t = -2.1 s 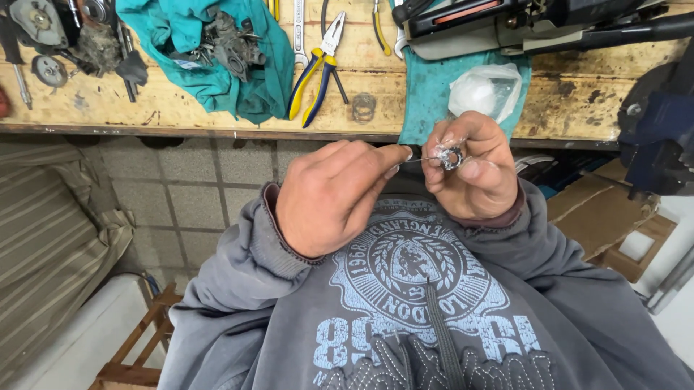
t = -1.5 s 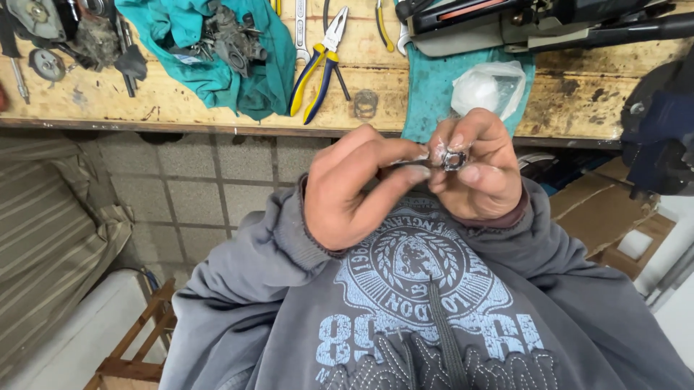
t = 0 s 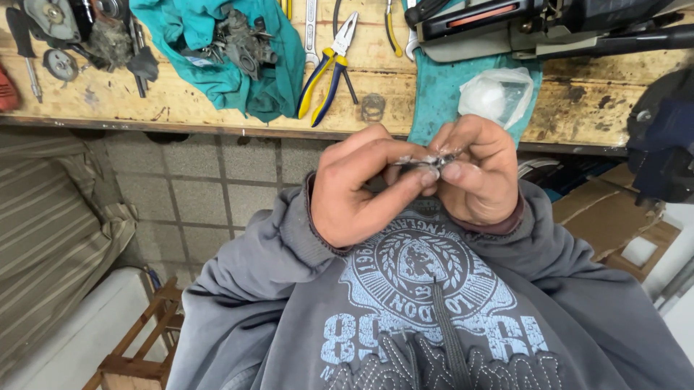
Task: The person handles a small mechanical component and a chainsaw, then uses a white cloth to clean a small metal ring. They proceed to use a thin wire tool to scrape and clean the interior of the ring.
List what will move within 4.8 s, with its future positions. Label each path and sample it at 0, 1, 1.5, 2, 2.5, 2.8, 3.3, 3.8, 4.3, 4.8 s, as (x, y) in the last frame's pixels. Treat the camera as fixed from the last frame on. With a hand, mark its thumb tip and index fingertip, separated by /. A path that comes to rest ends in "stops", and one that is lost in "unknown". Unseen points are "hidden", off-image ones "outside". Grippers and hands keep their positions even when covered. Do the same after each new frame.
small metal ring component: (442, 163) (430, 158) (429, 158) (432, 154) (430, 158) (432, 160) (430, 167) (431, 175) (436, 165) (431, 166)
short hooked wire tool: (412, 163) (391, 140) (386, 143) (388, 148) (384, 153) (384, 152) (384, 152) (390, 158) (409, 186) (411, 176)
left hand: (421, 177)/(423, 156) (413, 161)/(413, 163) (411, 166)/(408, 157) (414, 167)/(408, 157) (413, 175)/(409, 160) (412, 173)/(412, 159) (411, 175)/(409, 162) (408, 179)/(406, 163) (400, 195)/(394, 171) (398, 180)/(377, 181)
right hand: (451, 164)/(452, 158) (448, 164)/(441, 159) (455, 156)/(447, 152) (451, 158)/(447, 151) (447, 159)/(442, 153) (450, 164)/(449, 150) (434, 180)/(443, 151) (436, 179)/(441, 160) (430, 173)/(451, 156) (426, 173)/(445, 157)

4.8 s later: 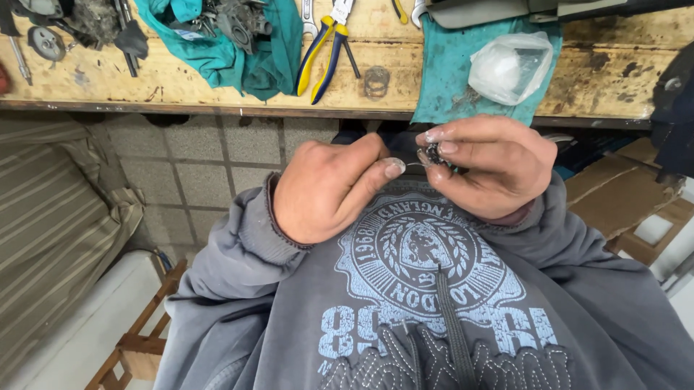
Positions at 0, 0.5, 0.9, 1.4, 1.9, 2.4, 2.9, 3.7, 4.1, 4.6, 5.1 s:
small metal ring component: (435, 153) (432, 155) (432, 151) (432, 150) (432, 149) (431, 149) (433, 151) (433, 148) (526, 122) (438, 114) (435, 107)
left hand: (398, 170)/(376, 171) (398, 166)/(376, 171) (394, 161)/(373, 164) (396, 161)/(369, 166) (397, 159)/(366, 164) (395, 160)/(363, 165) (398, 165)/(365, 168) (390, 166)/(367, 171) (391, 107)/(386, 104) (411, 88)/(405, 84) (408, 93)/(413, 79)
right hand: (429, 161)/(450, 143) (424, 166)/(444, 149) (427, 160)/(446, 147) (427, 157)/(449, 144) (424, 156)/(448, 143) (426, 158)/(449, 143) (428, 158)/(450, 142) (425, 157)/(450, 146) (515, 128)/(554, 124) (432, 117)/(447, 111) (429, 113)/(443, 105)

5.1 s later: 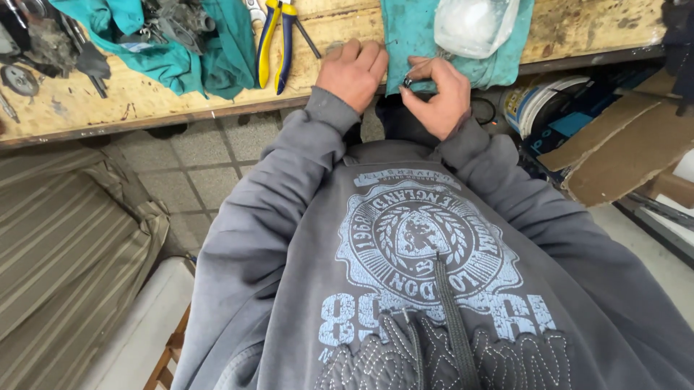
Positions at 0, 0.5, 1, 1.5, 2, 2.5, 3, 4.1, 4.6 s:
small metal ring component: (408, 81) (408, 81) (406, 79) (410, 77) (409, 77) (406, 77) (398, 76) (382, 66) (405, 91)
long thin bent wire: hidden hidden hidden (302, 51) hidden hidden hidden (285, 64) (262, 96)
left hand: (377, 71)/(379, 55) (373, 65)/(375, 51) (368, 59)/(375, 47) (377, 57)/(375, 44) (371, 49)/(370, 37) (375, 44)/(371, 36) (371, 49)/(370, 40) (359, 35)/(355, 25) (363, 97)/(373, 72)
right hand: (404, 89)/(416, 78) (405, 88)/(417, 75) (403, 84)/(416, 75) (405, 84)/(420, 73) (405, 83)/(419, 73) (404, 85)/(416, 73) (396, 83)/(407, 71) (382, 71)/(391, 60) (403, 101)/(421, 80)

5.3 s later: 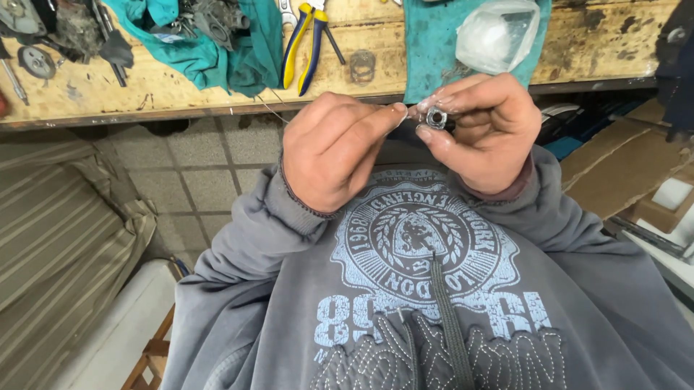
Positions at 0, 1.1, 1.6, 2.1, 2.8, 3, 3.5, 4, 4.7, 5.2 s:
small metal ring component: (436, 118) (431, 131) (429, 132) (431, 131) (431, 132) (432, 130) (431, 130) (431, 128) (439, 129) (438, 132)
long thin bent wire: (278, 115) (268, 128) (268, 126) (269, 130) (267, 133) (273, 137) (270, 140) (266, 132) (277, 124) (397, 110)
left hand: (378, 134)/(396, 107) (378, 150)/(402, 116) (380, 146)/(399, 116) (381, 142)/(400, 117) (379, 138)/(400, 117) (377, 134)/(396, 121) (377, 135)/(396, 128) (372, 141)/(395, 121) (378, 141)/(398, 122) (384, 122)/(386, 107)
right hand: (430, 133)/(458, 102) (421, 138)/(448, 123) (420, 138)/(448, 122) (422, 137)/(450, 122) (421, 137)/(448, 119) (423, 138)/(450, 117) (425, 134)/(451, 115) (424, 132)/(447, 118) (424, 133)/(461, 120) (423, 146)/(453, 118)

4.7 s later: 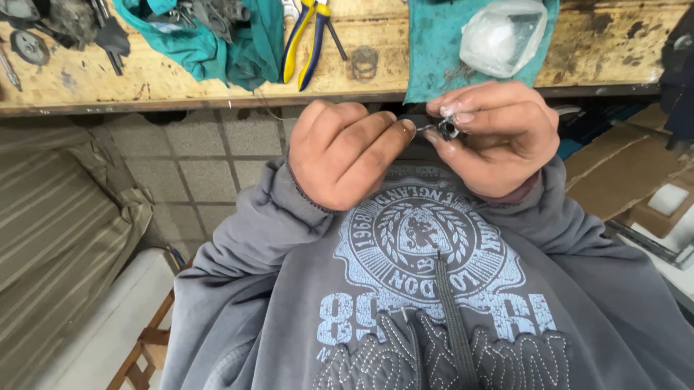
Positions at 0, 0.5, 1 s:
long thin bent wire: (282, 118) (406, 107) (400, 102)
left hand: (385, 138)/(407, 120) (391, 118)/(395, 104) (392, 111)/(395, 96)

